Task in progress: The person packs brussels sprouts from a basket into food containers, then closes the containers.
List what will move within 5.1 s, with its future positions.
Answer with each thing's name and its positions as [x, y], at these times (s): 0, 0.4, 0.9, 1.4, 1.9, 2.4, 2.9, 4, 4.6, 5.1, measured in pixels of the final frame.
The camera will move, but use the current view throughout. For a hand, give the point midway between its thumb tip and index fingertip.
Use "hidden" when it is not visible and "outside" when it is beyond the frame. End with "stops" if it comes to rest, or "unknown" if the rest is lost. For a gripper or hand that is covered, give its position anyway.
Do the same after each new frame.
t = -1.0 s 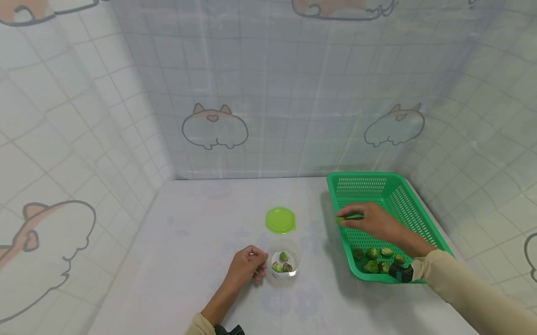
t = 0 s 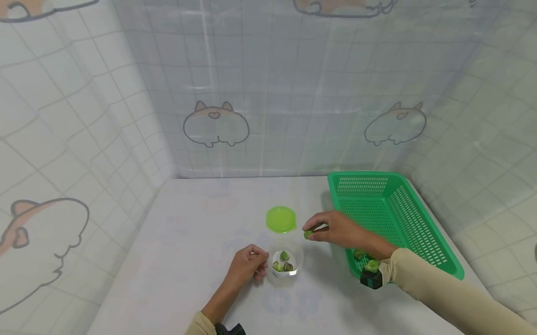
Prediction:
small green brussels sprout: [309, 234] [297, 240] [285, 251] [281, 261] stops
right hand: [300, 236] [287, 245] [276, 254] [272, 263] [272, 264] [277, 257] [294, 245] [345, 230] [353, 239] [352, 248]

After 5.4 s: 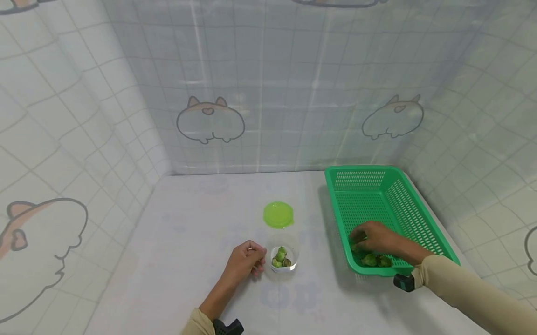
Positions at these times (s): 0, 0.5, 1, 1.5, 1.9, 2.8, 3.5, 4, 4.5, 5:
small dark green brussels sprout: [356, 248] [356, 247] [356, 246] [356, 246] [357, 246] [361, 231] [356, 223] [343, 225] [327, 228] [305, 238]
right hand: [347, 247] [345, 248] [344, 247] [345, 249] [347, 248] [353, 232] [349, 223] [337, 224] [320, 227] [296, 239]

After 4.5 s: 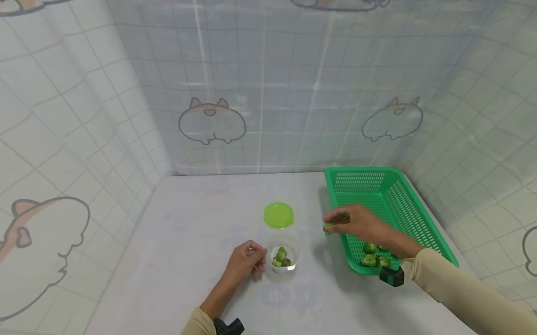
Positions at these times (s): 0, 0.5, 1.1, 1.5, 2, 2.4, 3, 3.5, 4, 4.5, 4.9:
small dark green brussels sprout: [327, 228] [305, 239] [288, 247] [286, 252] [287, 254] stops
right hand: [320, 227] [296, 239] [279, 249] [276, 255] [277, 255] [277, 255] [283, 250] [310, 227] [343, 225] [356, 231] [360, 239]

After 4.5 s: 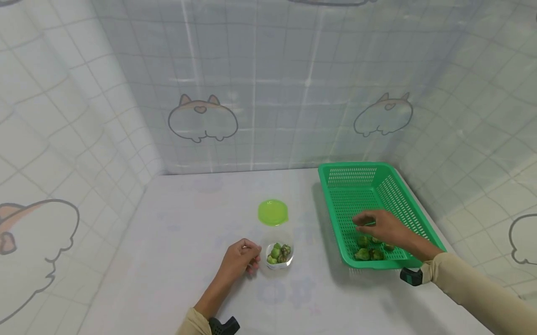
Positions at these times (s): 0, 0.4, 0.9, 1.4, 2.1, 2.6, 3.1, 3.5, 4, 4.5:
round green brussels sprout: [362, 241] [362, 241] [362, 241] [362, 240] [360, 233] [355, 222] [338, 222] [316, 225] [289, 233] [271, 239]
right hand: [350, 227] [353, 234] [354, 240] [353, 242] [351, 234] [346, 224] [329, 223] [306, 228] [278, 237] [259, 242]

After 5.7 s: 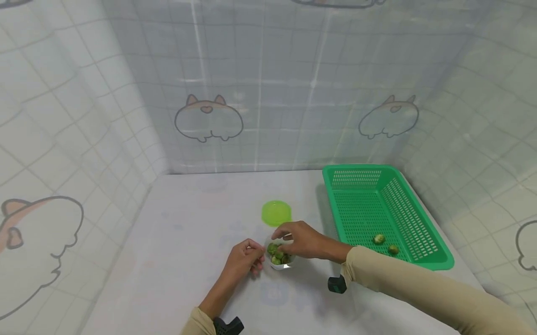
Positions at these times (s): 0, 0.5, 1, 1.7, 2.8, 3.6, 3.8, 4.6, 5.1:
pale green brussels sprout: [379, 239] [379, 239] [379, 239] [379, 239] [379, 239] [379, 236] [378, 234] [364, 221] [356, 220]
right hand: [269, 246] [292, 233] [321, 219] [357, 218] [371, 237] [371, 240] [370, 237] [355, 224] [347, 224]

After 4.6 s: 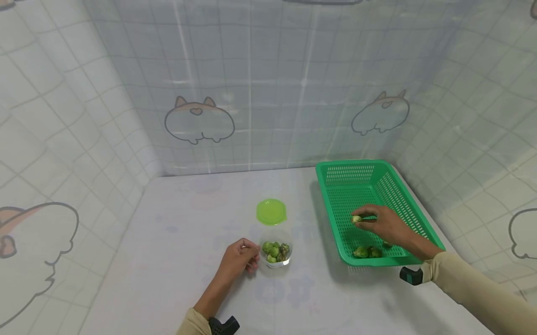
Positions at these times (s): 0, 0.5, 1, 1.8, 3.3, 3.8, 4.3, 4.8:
pale green brussels sprout: [357, 219] [348, 218] [335, 219] [309, 222] [278, 243] stops
right hand: [349, 222] [340, 222] [328, 222] [301, 226] [267, 249] [266, 249] [285, 233] [326, 221]

